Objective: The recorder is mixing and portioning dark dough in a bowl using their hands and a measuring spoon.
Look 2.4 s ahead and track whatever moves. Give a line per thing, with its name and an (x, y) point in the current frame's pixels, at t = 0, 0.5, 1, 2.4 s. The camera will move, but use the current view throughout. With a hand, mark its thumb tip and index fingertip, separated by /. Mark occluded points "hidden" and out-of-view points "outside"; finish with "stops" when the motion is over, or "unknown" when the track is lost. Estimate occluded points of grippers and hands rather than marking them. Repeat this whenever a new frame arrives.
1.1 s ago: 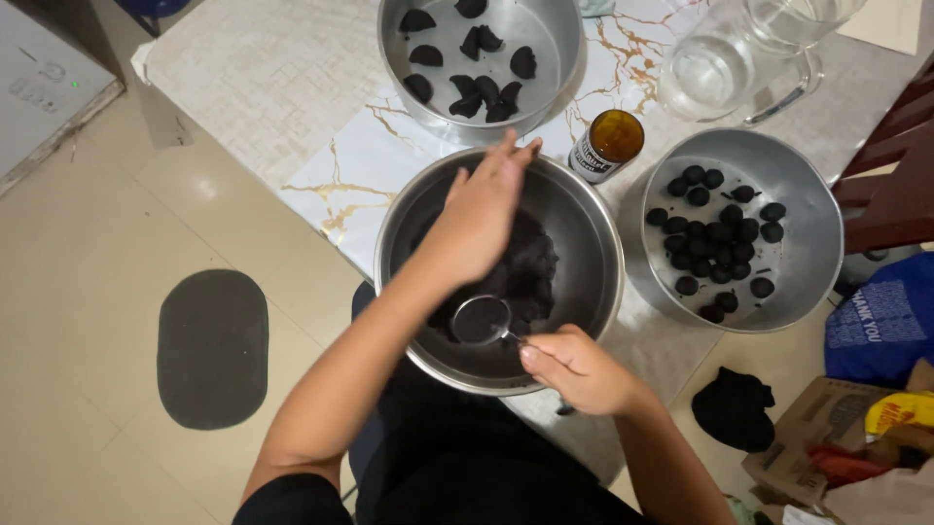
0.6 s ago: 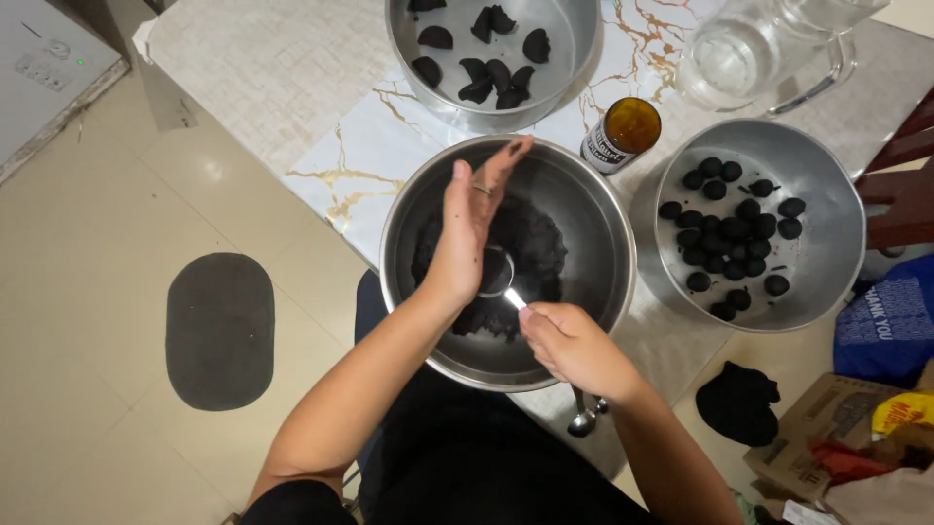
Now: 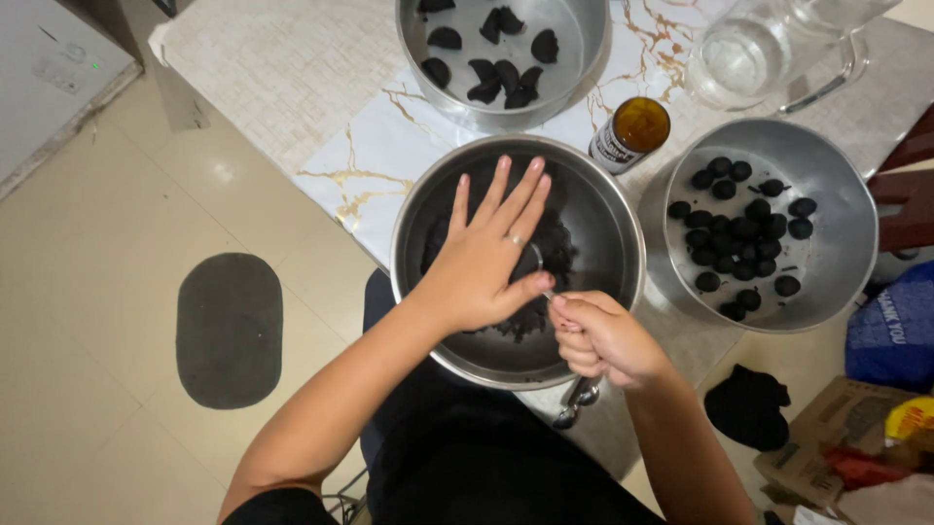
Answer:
left hand: (559, 281)/(549, 177) (516, 322)/(534, 236) (515, 313)/(507, 226) (392, 205)/(418, 140)

